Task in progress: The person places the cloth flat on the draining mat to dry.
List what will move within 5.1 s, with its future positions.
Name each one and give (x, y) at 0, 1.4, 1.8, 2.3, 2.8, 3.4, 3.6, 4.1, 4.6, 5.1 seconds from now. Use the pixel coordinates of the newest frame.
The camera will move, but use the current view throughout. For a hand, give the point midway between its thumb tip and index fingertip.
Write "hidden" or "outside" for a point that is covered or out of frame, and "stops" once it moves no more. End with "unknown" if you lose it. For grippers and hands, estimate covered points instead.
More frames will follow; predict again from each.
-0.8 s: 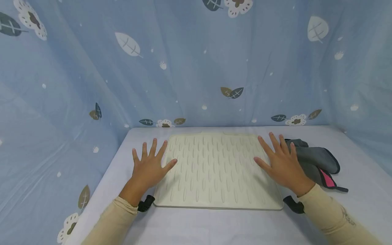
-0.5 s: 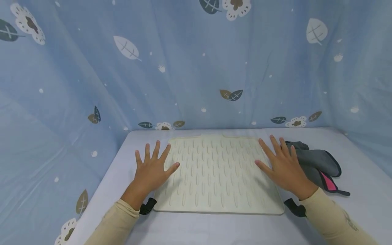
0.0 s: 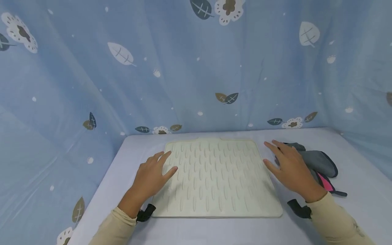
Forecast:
pink and gray cloth: (316, 167) (294, 160) (293, 162) (294, 162) (287, 156) (271, 155) (264, 156) (241, 162) (227, 160) (221, 167)
left hand: (171, 162) (158, 169) stops
right hand: (265, 153) (291, 162) (293, 163) (296, 163) (291, 158) (276, 155) (269, 158) (244, 163) (229, 162) (223, 170)

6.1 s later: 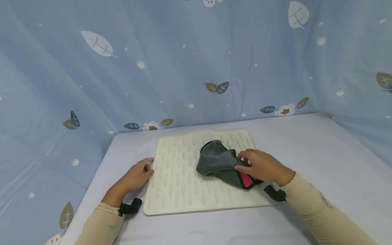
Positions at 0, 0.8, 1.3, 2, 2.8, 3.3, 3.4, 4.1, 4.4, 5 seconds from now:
pink and gray cloth: (223, 164) (223, 164) (219, 163) (212, 163) (210, 165) (208, 166) (208, 170) (204, 168) (202, 169) (201, 171)
left hand: (151, 166) (151, 166) (151, 166) (161, 163) (202, 190) (193, 186) (190, 181) (170, 167) (165, 168) (180, 171)
right hand: (236, 167) (235, 159) (227, 164) (219, 177) (212, 188) (213, 184) (217, 178) (220, 187) (218, 190) (219, 193)

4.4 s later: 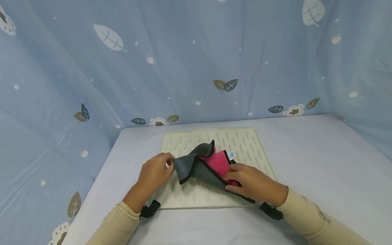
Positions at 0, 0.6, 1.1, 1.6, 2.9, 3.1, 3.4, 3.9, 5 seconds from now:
pink and gray cloth: (208, 167) (207, 169) (209, 171) (204, 170) (198, 172) (198, 173) (198, 173) (198, 174) (198, 176)
left hand: (171, 165) (186, 168) (188, 177) (176, 170) (159, 164) (158, 164) (160, 164) (167, 162) (162, 165)
right hand: (225, 189) (225, 192) (225, 195) (228, 199) (225, 205) (224, 206) (225, 190) (226, 176) (230, 181)

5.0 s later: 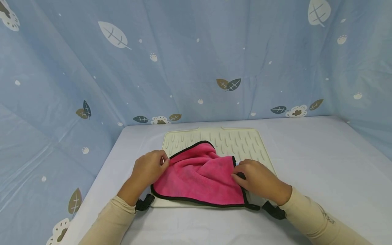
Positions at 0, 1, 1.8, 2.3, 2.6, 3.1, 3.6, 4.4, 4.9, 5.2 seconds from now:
left hand: (164, 163) (166, 158) (191, 153) (189, 155) (186, 150) (177, 142) (172, 140) (179, 148) stops
right hand: (232, 180) (234, 174) (230, 172) (231, 176) (233, 179) (229, 178) (230, 180) (229, 166) unknown

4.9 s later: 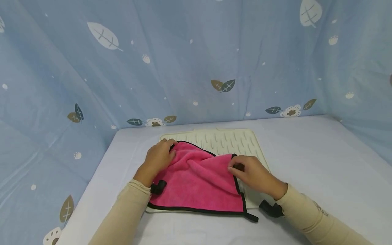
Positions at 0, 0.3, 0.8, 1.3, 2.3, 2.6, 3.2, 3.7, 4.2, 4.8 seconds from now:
pink and gray cloth: (197, 179) (198, 179) (198, 179) (201, 175) (201, 175) (201, 172) (202, 166) stops
left hand: (174, 148) (174, 149) (175, 152) (171, 143) (170, 143) (169, 141) (170, 144) (169, 146) (185, 160) (193, 203)

